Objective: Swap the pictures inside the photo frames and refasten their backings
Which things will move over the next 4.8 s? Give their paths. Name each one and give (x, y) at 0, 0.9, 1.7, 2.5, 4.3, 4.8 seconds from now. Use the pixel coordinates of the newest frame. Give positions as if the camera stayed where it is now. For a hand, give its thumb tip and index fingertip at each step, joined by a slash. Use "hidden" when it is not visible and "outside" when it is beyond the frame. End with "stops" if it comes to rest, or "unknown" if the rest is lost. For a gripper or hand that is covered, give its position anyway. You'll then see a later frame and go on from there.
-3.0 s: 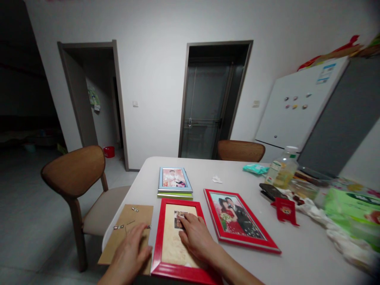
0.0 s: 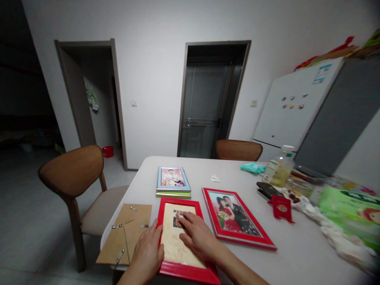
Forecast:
red photo frame: (182, 237) (183, 236) (182, 238) (183, 229) (186, 231) (186, 231)
wedding photo with cream back: (181, 234) (183, 234) (182, 235) (155, 219) (184, 218) (186, 229)
left hand: (159, 245)/(162, 227) (159, 242)/(164, 223) (166, 252)/(165, 234) (146, 222)/(144, 203) (165, 221)/(161, 207) (169, 264)/(172, 237)
right hand: (182, 235)/(178, 219) (186, 226)/(185, 214) (203, 231)/(198, 207) (199, 216)/(199, 199) (196, 209)/(190, 204) (201, 212)/(192, 205)

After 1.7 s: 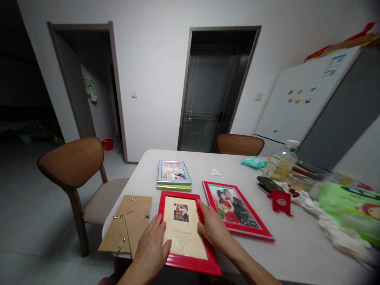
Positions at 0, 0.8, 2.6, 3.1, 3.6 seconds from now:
red photo frame: (183, 229) (184, 220) (187, 222) stops
wedding photo with cream back: (183, 226) (156, 211) (185, 210) (187, 221) (185, 220)
left hand: (167, 242)/(166, 225) (147, 214)/(145, 195) (167, 213)/(162, 200) (169, 253)/(172, 228) (175, 254)/(176, 234)
right hand: (204, 223)/(199, 200) (200, 208)/(200, 192) (197, 202)/(191, 197) (202, 205)/(193, 197) (195, 206)/(192, 205)

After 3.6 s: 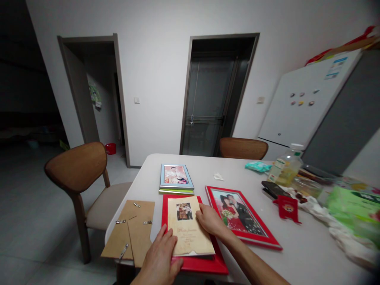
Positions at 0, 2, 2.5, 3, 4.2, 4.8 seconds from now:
red photo frame: (188, 232) (188, 232) (188, 232) (188, 232) (187, 225) (185, 224)
large brown backing board: (131, 229) (131, 229) (151, 224) (171, 219) (186, 224) (185, 222)

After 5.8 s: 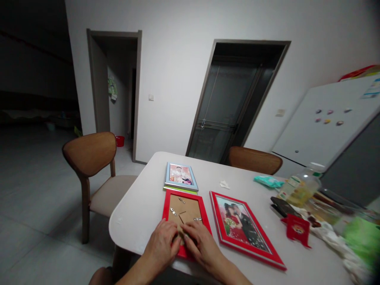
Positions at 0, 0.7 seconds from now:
right hand: (186, 235)/(179, 229) (177, 208)/(174, 207)

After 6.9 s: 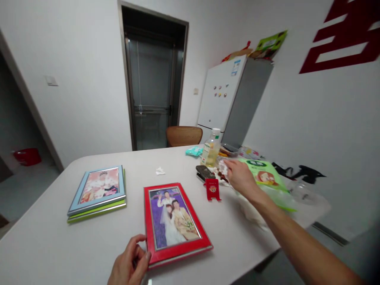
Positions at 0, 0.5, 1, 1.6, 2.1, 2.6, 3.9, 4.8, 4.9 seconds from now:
red photo frame: (173, 219) (172, 221) (173, 212) (172, 208) stops
wedding photo with cream back: (173, 217) (172, 220) (173, 209) stops
light blue photo frame: (100, 187) (100, 187) (100, 187) (95, 200) (70, 209) outside outside outside outside
small brown backing board: hidden hidden hidden hidden (37, 231) outside outside (99, 274) (99, 279)
right hand: (225, 168)/(216, 161) (184, 198)/(182, 188) (188, 192)/(183, 186) (121, 218)/(125, 204) outside/(44, 232) outside (118, 262)/(119, 263) (121, 247)/(122, 246) (119, 248)/(121, 247)

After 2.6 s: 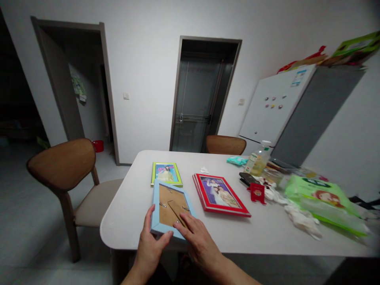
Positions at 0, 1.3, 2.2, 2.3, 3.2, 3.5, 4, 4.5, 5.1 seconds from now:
light blue photo frame: (173, 209) (178, 218) stops
small brown backing board: (173, 207) (177, 216) (177, 213) stops
left hand: (169, 229)/(154, 206) (167, 232)/(163, 214) (158, 230)/(157, 209) (158, 230)/(156, 209) (158, 229)/(158, 209) (157, 229)/(159, 209) (157, 230)/(159, 209) (157, 230)/(158, 209) (161, 227)/(159, 209)
right hand: (195, 245)/(174, 225) (191, 208)/(189, 211) (190, 202)/(188, 204) (190, 202)/(188, 204) (180, 234)/(171, 232) (173, 210)/(169, 209) (172, 198)/(171, 195) (176, 203)/(176, 195) (181, 220)/(179, 214)

